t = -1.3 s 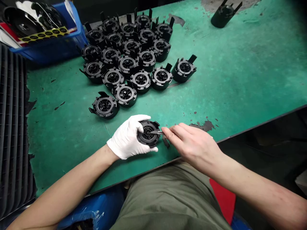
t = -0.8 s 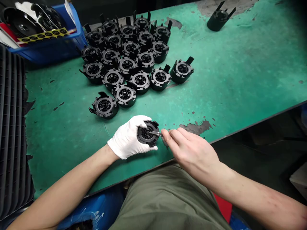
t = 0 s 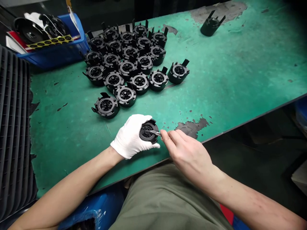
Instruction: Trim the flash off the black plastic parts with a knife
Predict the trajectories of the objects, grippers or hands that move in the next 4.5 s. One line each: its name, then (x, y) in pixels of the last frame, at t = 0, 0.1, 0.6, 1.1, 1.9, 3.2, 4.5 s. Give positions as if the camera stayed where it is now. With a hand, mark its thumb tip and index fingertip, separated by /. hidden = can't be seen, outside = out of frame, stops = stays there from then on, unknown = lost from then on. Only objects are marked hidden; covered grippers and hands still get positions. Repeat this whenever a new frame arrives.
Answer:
left hand: (160, 148)/(151, 117) (160, 148)/(151, 116) (150, 147)/(156, 119) (149, 146)/(153, 120) (151, 146)/(153, 119) (157, 143)/(146, 114) (157, 144)/(146, 116)
right hand: (171, 141)/(163, 132) (171, 141)/(163, 132) (166, 138)/(162, 130) (170, 139)/(162, 131) (171, 140)/(162, 131) (166, 142)/(162, 134) (177, 138)/(162, 128)

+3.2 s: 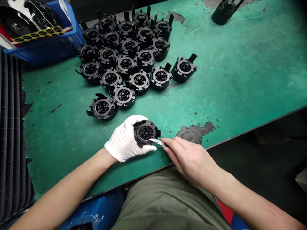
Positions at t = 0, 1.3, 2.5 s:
small metal trimming knife: (160, 143) (158, 136) (169, 131)
right hand: (167, 149)/(163, 140) (179, 146)/(163, 134) (172, 137)/(168, 131)

